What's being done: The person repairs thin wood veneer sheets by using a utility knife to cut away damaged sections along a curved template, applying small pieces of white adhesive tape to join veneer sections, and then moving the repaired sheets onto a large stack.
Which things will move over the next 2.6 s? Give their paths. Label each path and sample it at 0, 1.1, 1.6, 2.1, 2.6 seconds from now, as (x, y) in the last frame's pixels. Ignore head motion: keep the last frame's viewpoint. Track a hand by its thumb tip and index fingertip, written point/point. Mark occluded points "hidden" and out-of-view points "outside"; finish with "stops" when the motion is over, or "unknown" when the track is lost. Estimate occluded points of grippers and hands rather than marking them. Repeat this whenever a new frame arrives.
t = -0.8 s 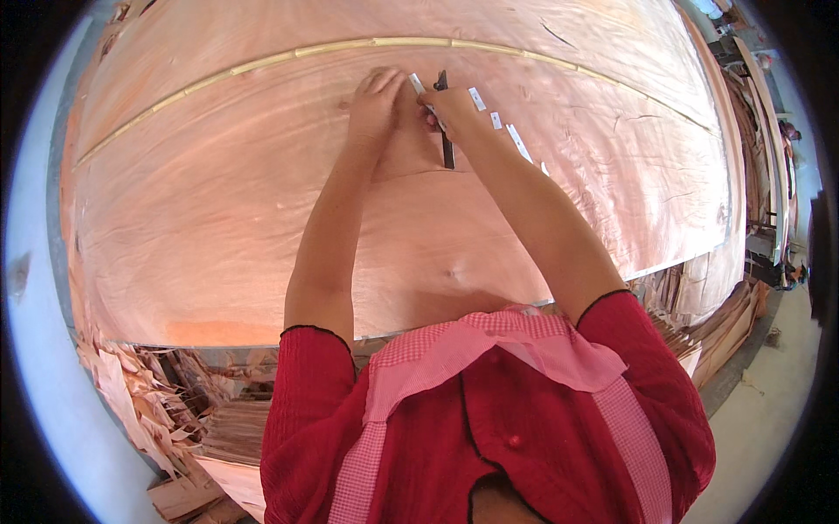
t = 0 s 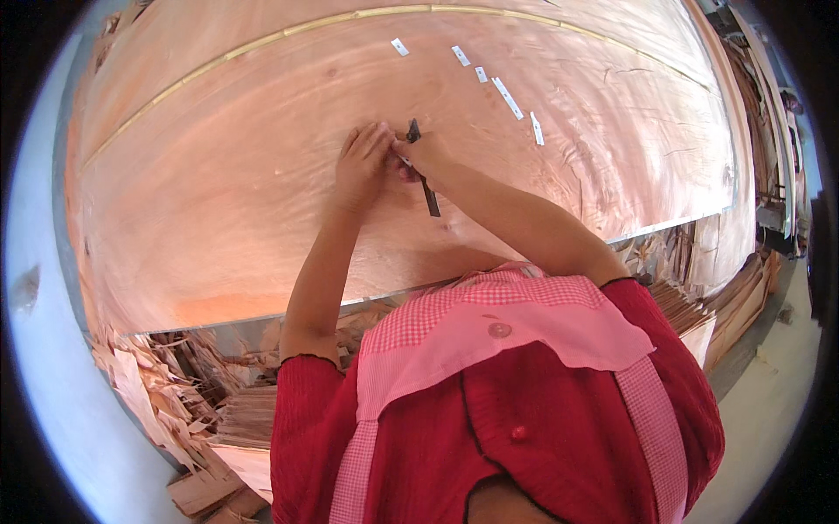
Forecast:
black utility knife: (423, 169) (605, 198) (548, 131) (564, 109) (523, 83)
small white tape piece: (405, 161) (387, 133) stops
left hand: (393, 154)/(388, 128) (530, 159)/(535, 118) (528, 150)/(518, 115) (486, 124)/(471, 110) (342, 228)/(310, 227)
right hand: (395, 144)/(396, 156) (586, 174)/(587, 182) (546, 149)/(552, 142) (534, 98)/(532, 84) (494, 73)/(478, 55)

